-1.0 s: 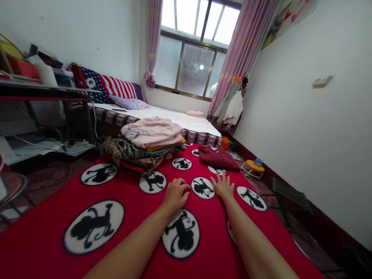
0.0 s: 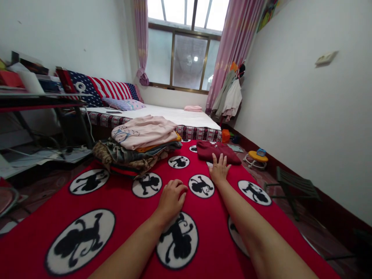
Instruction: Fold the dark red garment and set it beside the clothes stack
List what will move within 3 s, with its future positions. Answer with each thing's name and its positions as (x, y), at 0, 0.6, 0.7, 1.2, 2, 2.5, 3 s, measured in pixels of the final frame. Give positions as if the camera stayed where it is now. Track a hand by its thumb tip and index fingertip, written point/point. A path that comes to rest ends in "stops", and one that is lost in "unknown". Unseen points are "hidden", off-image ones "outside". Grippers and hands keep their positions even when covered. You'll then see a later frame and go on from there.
pale pink printed sweatshirt: (145, 131) (145, 131) (145, 131) (145, 131) (148, 130) (147, 133) (159, 205)
left hand: (185, 192)/(188, 191) (185, 192)/(189, 191) (185, 192)/(189, 191) (185, 191)/(189, 190) (150, 138)/(148, 131) (142, 139)/(137, 138) (194, 201)/(189, 195)
right hand: (209, 165)/(214, 154) (208, 153)/(212, 147) (207, 153)/(210, 147) (192, 166)/(196, 159) (195, 185)/(191, 186) (195, 184)/(192, 185) (234, 184)/(220, 181)

